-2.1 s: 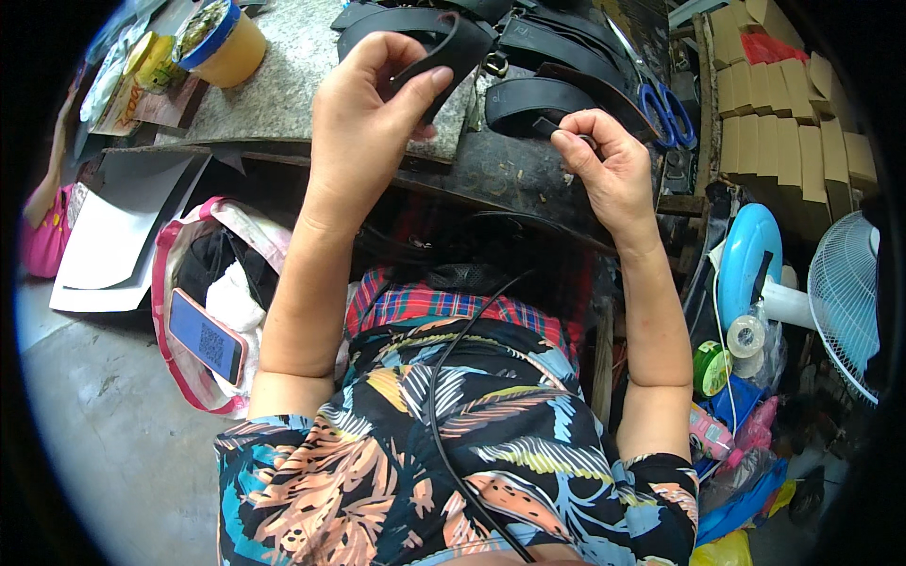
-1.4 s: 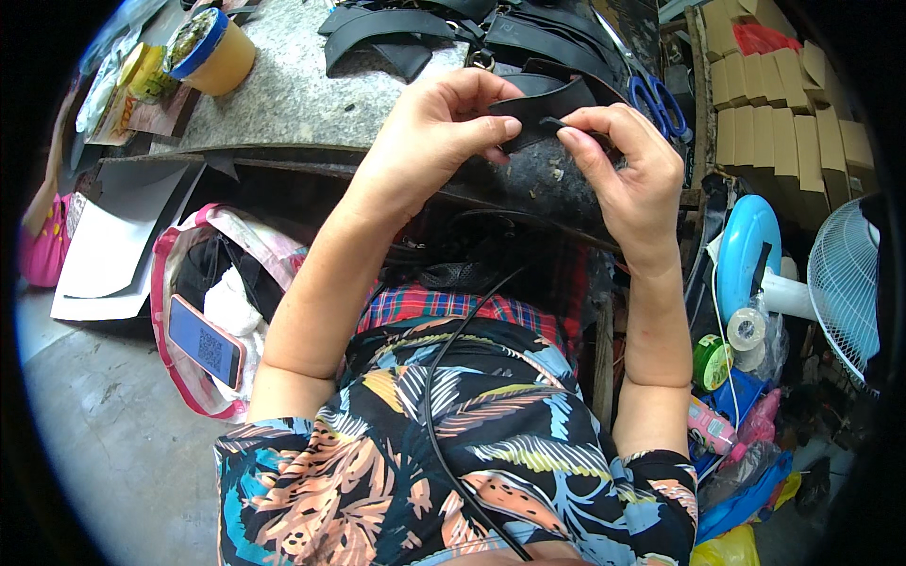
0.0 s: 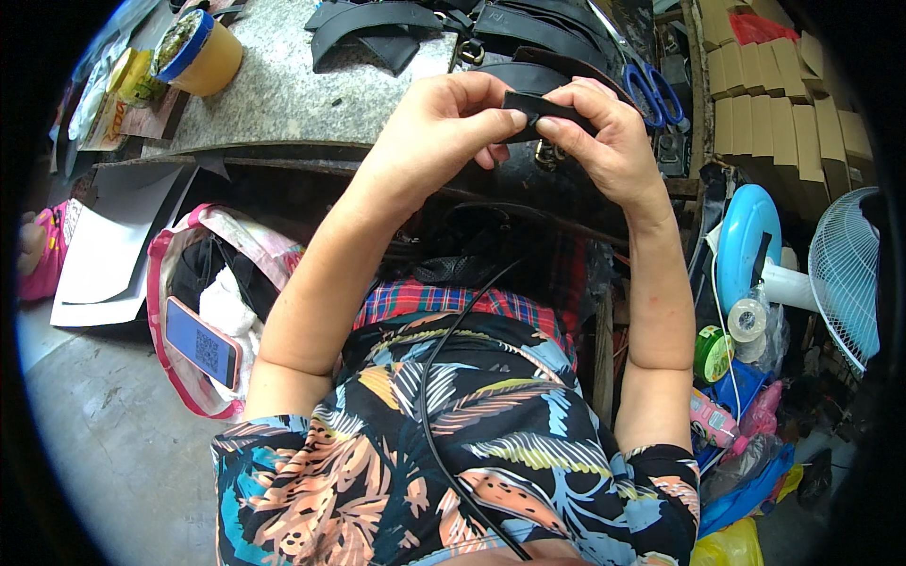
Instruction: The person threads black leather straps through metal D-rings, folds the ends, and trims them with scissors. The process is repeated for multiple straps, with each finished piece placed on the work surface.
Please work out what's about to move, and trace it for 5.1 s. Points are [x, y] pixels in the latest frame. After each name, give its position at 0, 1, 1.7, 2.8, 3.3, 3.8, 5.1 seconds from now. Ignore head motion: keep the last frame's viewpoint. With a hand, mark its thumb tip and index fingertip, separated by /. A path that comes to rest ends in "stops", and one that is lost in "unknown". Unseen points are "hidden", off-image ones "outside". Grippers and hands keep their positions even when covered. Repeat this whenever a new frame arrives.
wide black leather strap: [555, 113] [533, 104] [543, 110] [488, 145] [480, 145] [485, 130] [512, 113]
metal D-ring buckle: [546, 153] [550, 141] [532, 134] [504, 142] [499, 136] [509, 127] [525, 133]
small black leather strip: [535, 123] [544, 120] [519, 116] [495, 121] [491, 124] [492, 114] hidden
left hand: [524, 120]/[523, 115] [510, 96]/[516, 93] [508, 110]/[502, 107] [487, 126]/[489, 100] [484, 124]/[489, 96] [496, 127]/[488, 83] [478, 126]/[476, 114]
right hand: [536, 126]/[538, 109] [546, 97]/[542, 107] [527, 119]/[533, 108] [514, 167]/[507, 121] [509, 143]/[510, 122] [512, 121]/[510, 96] [516, 119]/[511, 110]

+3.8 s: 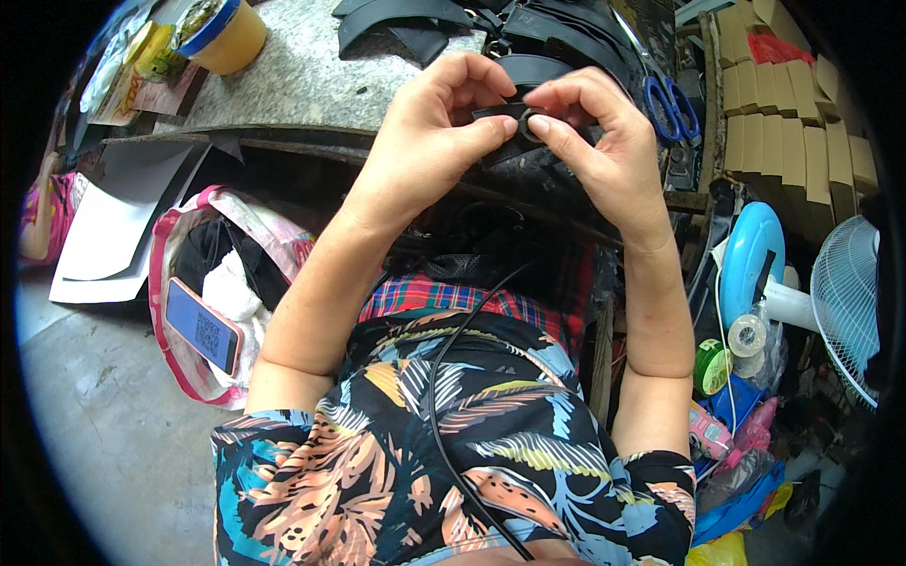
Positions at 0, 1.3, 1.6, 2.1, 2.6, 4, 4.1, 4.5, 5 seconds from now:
wide black leather strap: [510, 130] [537, 115] [533, 112] [536, 132] [537, 124] [578, 116] [578, 113] [582, 88] [577, 89]
small black leather strip: [518, 115] hidden hidden [508, 117] [514, 115] [539, 122] [538, 119] [533, 101] hidden
blue-handled scissors: [660, 83] [660, 83] [660, 83] [660, 83] [660, 83] [652, 77] [655, 79] [632, 169] [615, 186]
left hand: [521, 128]/[516, 84] [503, 125]/[501, 114] [492, 118]/[493, 101] [474, 127]/[476, 116] [483, 112]/[484, 116] [519, 123]/[521, 125] [519, 120]/[520, 123] [517, 107]/[517, 111] [523, 113]/[522, 114]
right hand: [536, 123]/[537, 98] [541, 122]/[536, 113] [536, 120]/[532, 109] [538, 145]/[548, 133] [554, 140]/[551, 139] [669, 116]/[683, 105] [671, 119]/[682, 106] [655, 229]/[678, 192] [635, 251]/[664, 214]

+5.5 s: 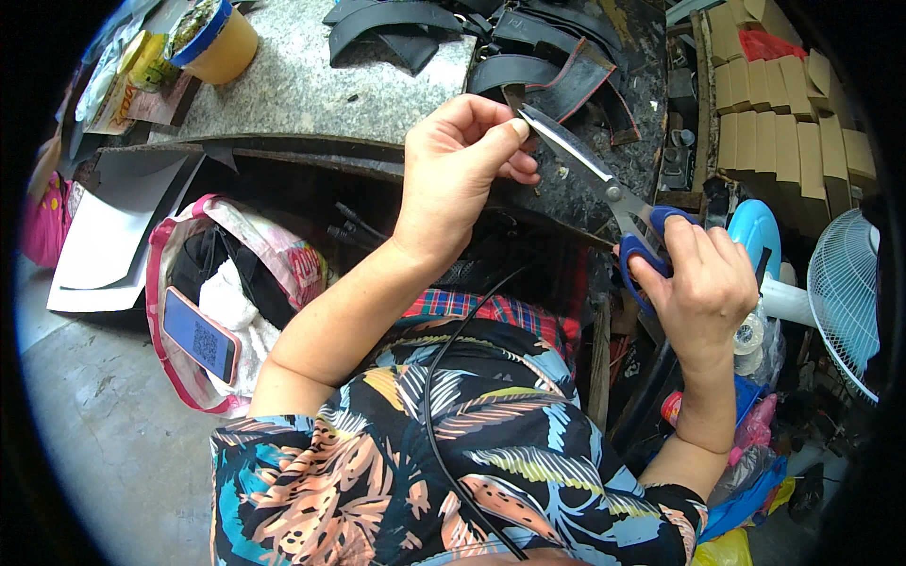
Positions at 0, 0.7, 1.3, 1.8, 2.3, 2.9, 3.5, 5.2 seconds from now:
wide black leather strap: [563, 93] [539, 115] [525, 133] [539, 125] [532, 108] [536, 138] [530, 150] [519, 166]
metal D-ring buckle: hidden hidden [497, 139] [509, 147] [527, 139] [522, 168] [540, 161] [542, 148]
small black leather strip: hidden [486, 121] hidden hidden [525, 126] [506, 158] hidden hidden
blue-handled scissors: [614, 194] [661, 117] [669, 125] stops
left hand: [519, 122]/[518, 122] [462, 114]/[465, 118] [443, 96]/[448, 96] [501, 122]/[518, 93] [507, 124]/[506, 101] [500, 172]/[506, 160] [516, 181]/[504, 178] [542, 172]/[549, 136]
right hand: [642, 261]/[665, 221] [662, 140]/[687, 145] [538, 165]/[539, 137] [556, 154]/[546, 132] [537, 148]/[554, 134] [583, 135]/[589, 135] [574, 159]/[575, 145] [587, 138]/[585, 119]

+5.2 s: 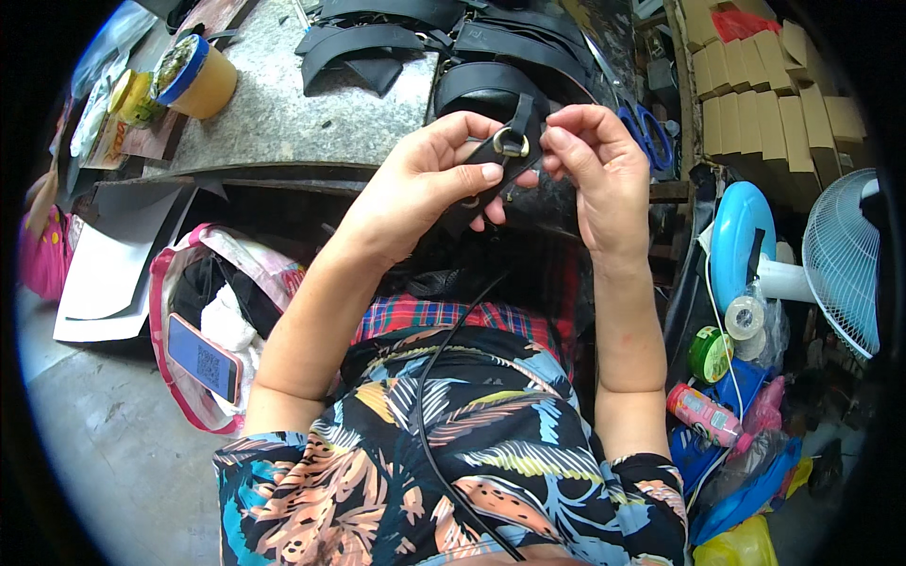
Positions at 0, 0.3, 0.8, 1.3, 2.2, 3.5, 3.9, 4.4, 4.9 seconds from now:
wide black leather strap: [486, 167] [484, 156] [489, 139] [505, 137] [504, 125] [516, 107] [510, 107] [525, 109] [520, 95]
metal D-ring buckle: [507, 147] [511, 154] [500, 152] [531, 153] hidden hidden hidden hidden hidden
small black leather strip: [522, 116] [519, 113] [522, 140] [554, 106] [520, 110] hidden hidden hidden hidden
left hand: [507, 169]/[514, 135] [502, 172]/[508, 120] [495, 157]/[500, 105] [525, 150]/[532, 120] [497, 126]/[499, 102] [495, 115]/[494, 108] [488, 104]/[490, 99] [500, 132]/[491, 119] [516, 120]/[505, 101]
right hand: [551, 132]/[548, 113] [520, 131]/[529, 110] [531, 156]/[547, 148] [559, 115]/[559, 99] [522, 118]/[528, 109] [504, 118]/[518, 114] [509, 120]/[507, 111] [509, 114]/[516, 111] [522, 104]/[524, 115]

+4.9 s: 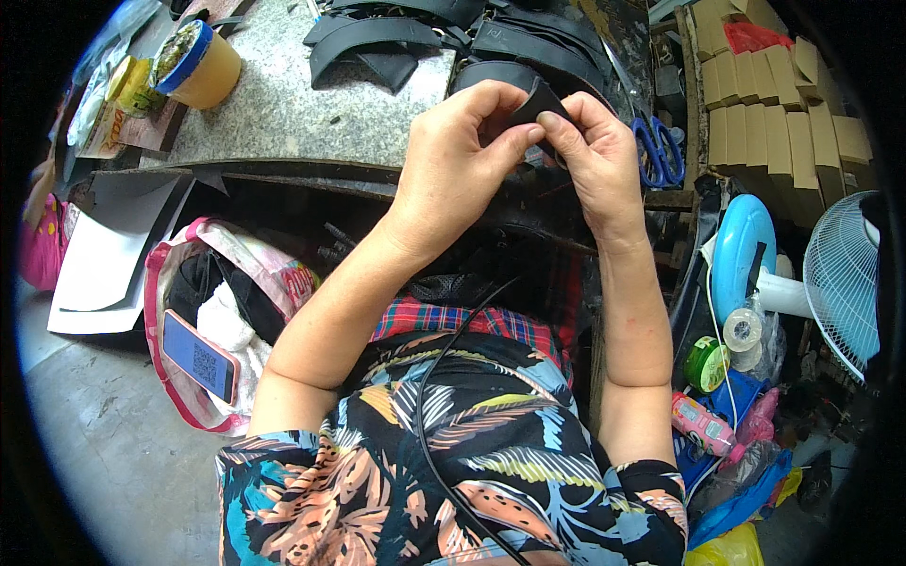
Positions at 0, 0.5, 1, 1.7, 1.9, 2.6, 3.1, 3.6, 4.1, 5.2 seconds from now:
wide black leather strap: [539, 106] [538, 118] [546, 119] [533, 134] [537, 133] [551, 113] [563, 122] [557, 130] [544, 140] [534, 147]
left hand: [534, 133]/[522, 111] [522, 137]/[515, 119] [530, 127]/[534, 107] [522, 122]/[525, 126] [531, 116]/[537, 126] [531, 131]/[529, 113] [530, 141]/[545, 128] [537, 131]/[536, 118] stops
right hand: [541, 116]/[541, 127] [538, 134]/[539, 135] [539, 135]/[544, 133] [545, 129]/[551, 121] [546, 141]/[558, 128] [546, 133]/[543, 124] [550, 126]/[549, 131] [544, 134]/[548, 129] [563, 139]/[556, 116] [577, 127]/[562, 126]

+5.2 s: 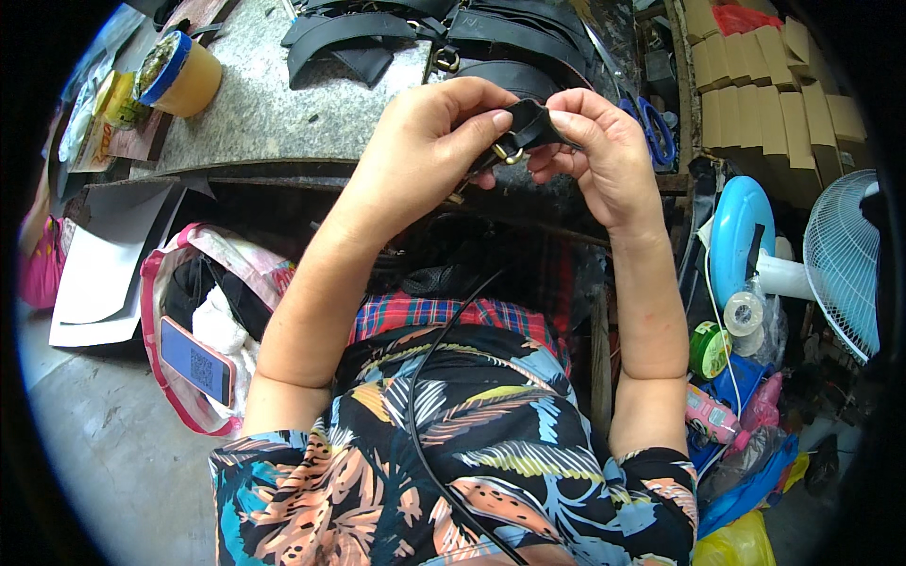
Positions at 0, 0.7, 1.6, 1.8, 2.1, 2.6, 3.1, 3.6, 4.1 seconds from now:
wide black leather strap: [515, 133] [515, 133] [491, 130] [492, 114] [476, 133] [488, 119] [488, 129] [484, 129] [478, 117]
metal D-ring buckle: [507, 153] [509, 155] [466, 160] [465, 135] hidden hidden hidden hidden hidden
left hand: [509, 117]/[517, 109] [495, 117]/[502, 111] [492, 131]/[485, 124] [476, 80]/[452, 55] [487, 124]/[470, 117] [489, 117]/[465, 112] [489, 122]/[469, 113] [464, 134]/[459, 138] [478, 128]/[461, 113]
right hand: [558, 110]/[544, 110] [579, 106]/[536, 102] [520, 121]/[498, 125] [513, 107]/[504, 116] [498, 124]/[500, 126] [497, 138]/[506, 131] [523, 109]/[509, 128] [506, 132]/[493, 149] [498, 136]/[496, 143]

